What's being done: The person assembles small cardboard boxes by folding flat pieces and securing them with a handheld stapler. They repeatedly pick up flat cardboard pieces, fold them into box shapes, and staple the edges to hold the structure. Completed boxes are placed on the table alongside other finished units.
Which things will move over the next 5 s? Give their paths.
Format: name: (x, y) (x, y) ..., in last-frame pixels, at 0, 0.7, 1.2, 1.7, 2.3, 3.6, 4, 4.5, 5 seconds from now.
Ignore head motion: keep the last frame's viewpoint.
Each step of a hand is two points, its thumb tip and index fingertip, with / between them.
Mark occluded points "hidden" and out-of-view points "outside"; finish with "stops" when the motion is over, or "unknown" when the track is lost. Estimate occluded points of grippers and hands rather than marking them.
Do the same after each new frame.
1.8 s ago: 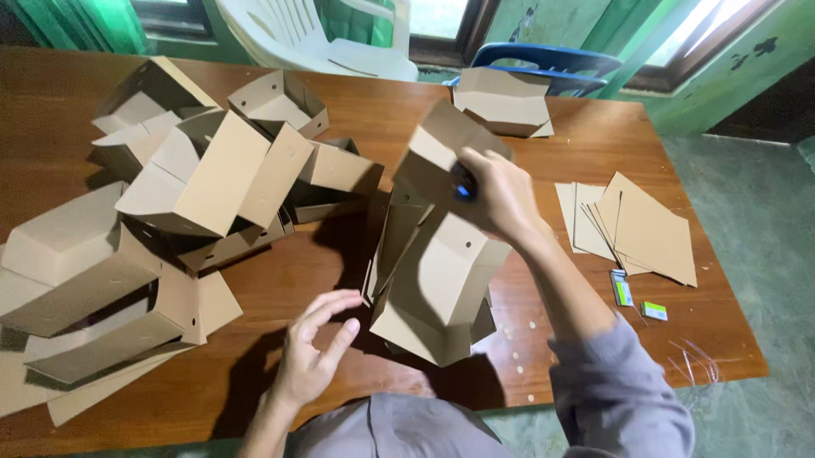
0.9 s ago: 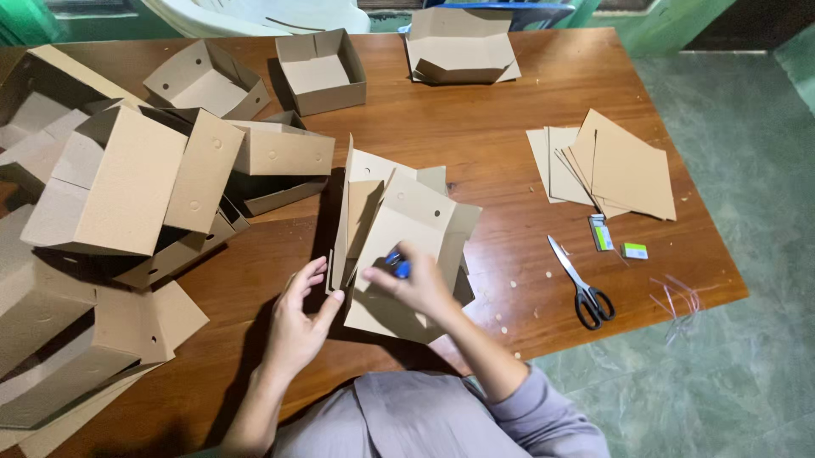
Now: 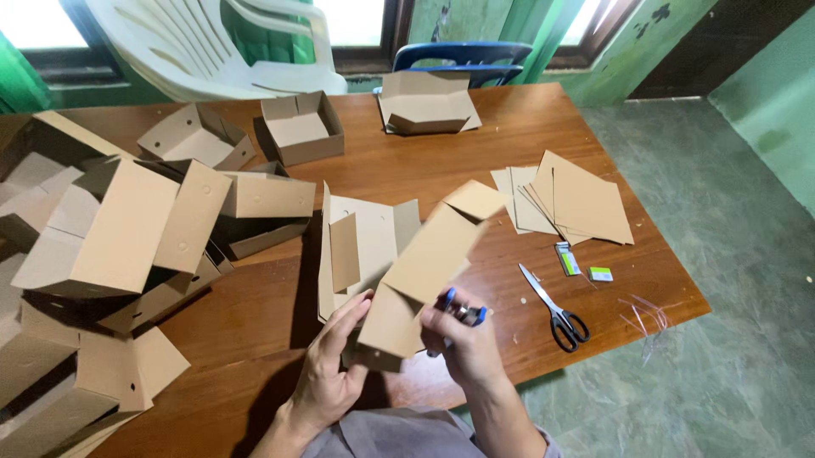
blue and metal stapler: (458, 313) (459, 328) (452, 338) (447, 339) (391, 373) (508, 307) (452, 366) (427, 371) (409, 390)
folding cardboard box with holes: (427, 274) (420, 294) (417, 299) (404, 294) (389, 272) (394, 299) (367, 355) (373, 354) (373, 355)
left hand: (376, 346)/(364, 300) (364, 358)/(360, 320) (379, 371)/(375, 312) (372, 365)/(361, 310) (375, 384)/(372, 349) (376, 382)/(336, 315) (368, 384)/(383, 314) (376, 380)/(404, 332) (382, 379)/(406, 333)
right hand: (428, 312)/(424, 305) (452, 292)/(452, 313) (451, 305)/(444, 314) (440, 306)/(430, 316) (403, 362)/(377, 346) (462, 296)/(469, 280) (409, 363)/(415, 325) (428, 414)/(411, 352) (402, 424)/(394, 359)

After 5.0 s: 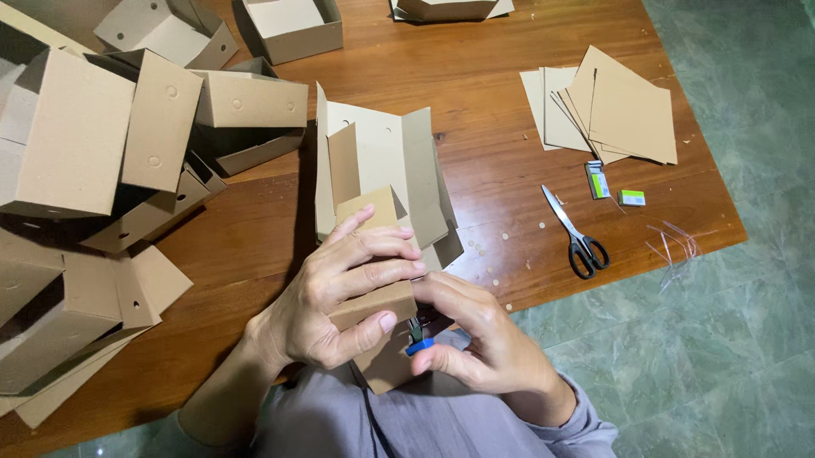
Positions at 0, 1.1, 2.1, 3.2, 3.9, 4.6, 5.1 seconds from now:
blue and metal stapler: (419, 333) (410, 323) (391, 311) (435, 242) (401, 293) (414, 272) (495, 263)
folding cardboard box with holes: (378, 299) (379, 293) (378, 215) (417, 271) (400, 195) (385, 198) (421, 299)
left hand: (388, 320)/(417, 271) (396, 314)/(424, 274) (340, 214)/(319, 160) (348, 279)/(347, 212) (351, 278)/(349, 227) (344, 282)/(337, 236) (384, 341)/(367, 251)
right hand: (410, 370)/(403, 298) (401, 349)/(401, 296) (369, 340)/(396, 300) (412, 269)/(433, 216) (412, 285)/(387, 268) (450, 247)/(400, 242) (448, 266)/(448, 232)

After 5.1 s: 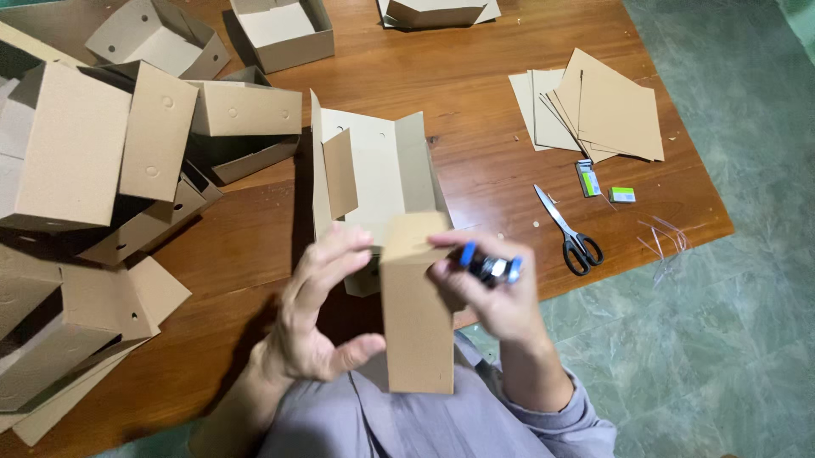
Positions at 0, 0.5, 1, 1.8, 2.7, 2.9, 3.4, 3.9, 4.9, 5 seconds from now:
blue and metal stapler: (489, 265) (481, 305) (450, 321) (444, 286) (411, 167) (438, 164) (404, 81) (464, 84) (581, 425) (600, 430)
folding cardboard box with holes: (418, 303) (404, 312) (404, 311) (411, 275) (323, 66) stops
folding cardboard box blank: (438, 13) (438, 13) (438, 13) (438, 13) (438, 13) (438, 13) (438, 13) outside (722, 407) (776, 443)
left hand: (382, 344)/(364, 256) (404, 304)/(428, 274) (406, 303)/(429, 277) (347, 268)/(356, 241) (296, 271)/(296, 253) (290, 231)/(286, 215) (289, 255)/(298, 238) (329, 229)/(315, 227) (515, 371)/(471, 339) (529, 380)/(486, 345)
right hand: (443, 269)/(443, 236) (430, 320)/(450, 276) (434, 356)/(427, 290) (432, 305)/(409, 269) (405, 166)/(407, 150) (430, 170)/(431, 149) (411, 82)/(405, 69) (459, 85)/(462, 70) (564, 445)/(530, 405) (582, 446)/(556, 417)

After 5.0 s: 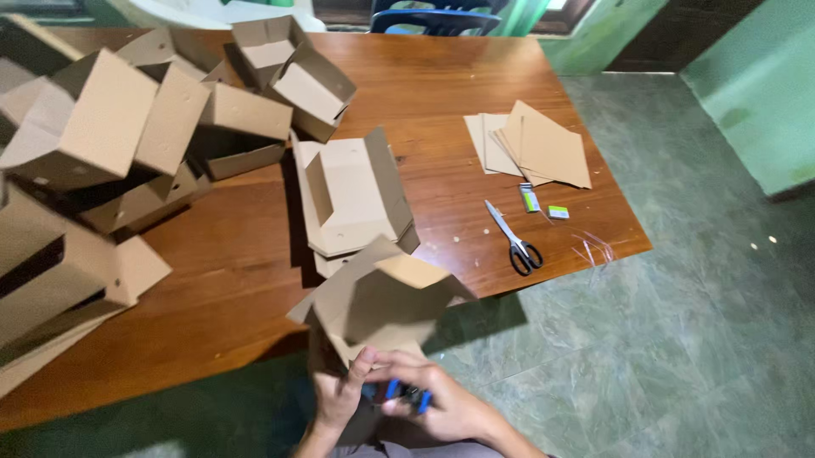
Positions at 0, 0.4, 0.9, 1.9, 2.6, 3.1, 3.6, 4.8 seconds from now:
blue and metal stapler: (406, 396) (509, 340) (521, 367) (460, 281) (462, 299) (409, 307) (413, 298) (375, 262)
folding cardboard box blank: (379, 303) (461, 376) (472, 376) (385, 259) (398, 242) (409, 247) (410, 249) (332, 253)
left hand: (369, 352)/(345, 320) (452, 410)/(406, 345) (460, 408)/(419, 355) (383, 326)/(358, 275) (374, 305)/(364, 271) (383, 321)/(387, 305) (378, 314)/(382, 300) (352, 238)/(374, 251)
right hand: (386, 406)/(371, 377) (483, 331)/(487, 296) (486, 349)/(485, 340) (423, 272)/(420, 265) (423, 285)/(426, 279) (412, 315)/(393, 288) (413, 304)/(392, 283) (406, 338)/(414, 309)

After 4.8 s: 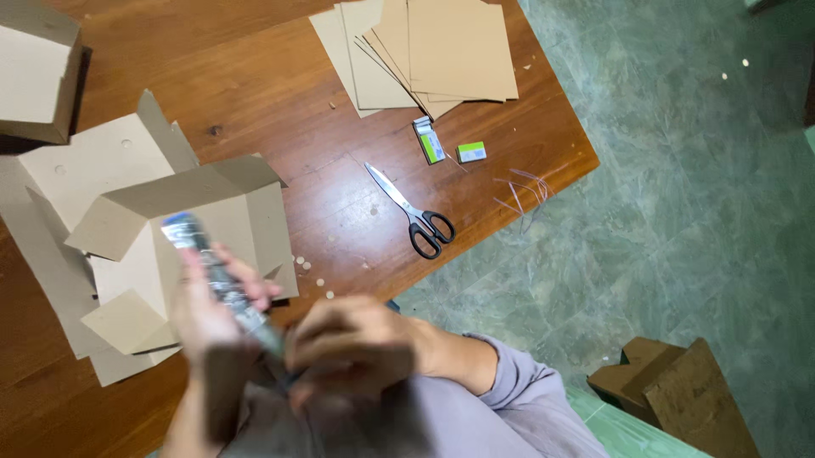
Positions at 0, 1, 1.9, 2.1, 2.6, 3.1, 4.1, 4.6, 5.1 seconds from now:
blue and metal stapler: (229, 293) (205, 314) (212, 319) (212, 320) (215, 322) (216, 326) (233, 354) (233, 350) (238, 335)
open green staple box: (429, 141) (407, 133) (411, 150) (409, 151) (409, 150) (411, 157) stops
strip of staples: hidden hidden hidden hidden (432, 130) (441, 112) (262, 316) (256, 343) (260, 356)
left hand: (182, 257)/(231, 258) (150, 270)/(204, 268) (160, 274)/(215, 274) (159, 276)/(214, 275) (163, 277)/(218, 275) (168, 278)/(224, 277) (202, 299)/(266, 317) (211, 306)/(267, 315) (232, 304)/(266, 311)
right hand: (308, 394)/(305, 357) (415, 127)/(411, 125) (425, 132)/(429, 130) (424, 132)/(427, 129) (432, 126)/(436, 127) (443, 115)/(441, 113) (289, 309)/(269, 300) (281, 332)/(250, 320) (285, 350)/(249, 331)

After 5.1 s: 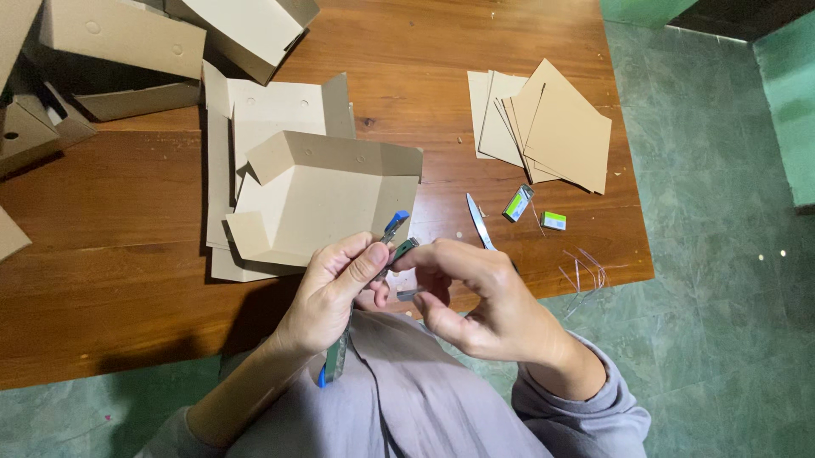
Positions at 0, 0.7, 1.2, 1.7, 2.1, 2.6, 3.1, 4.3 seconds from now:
blue and metal stapler: (369, 277) (351, 291) (356, 300) (364, 289) (406, 282) (383, 274) (402, 263) (404, 257)
folding cardboard box blank: (326, 201) (326, 201) (326, 201) (326, 201) (326, 201) (326, 201) (326, 201) (368, 196)
strip of staples: (406, 295) (390, 274) (373, 269) (363, 277) hidden hidden hidden hidden
left hand: (381, 249)/(394, 268) (362, 231)/(389, 258) (371, 238)/(393, 265) (352, 228)/(382, 241) (368, 238)/(386, 249) (347, 237)/(366, 230) (364, 284)/(369, 270) (281, 212)/(267, 183)
right hand: (426, 299)/(407, 271) (420, 283)/(409, 269) (411, 272)/(379, 259) (374, 293)/(370, 272) (404, 255)/(410, 250) (395, 306)/(397, 262) (398, 259)/(399, 260) (383, 264)/(402, 263)

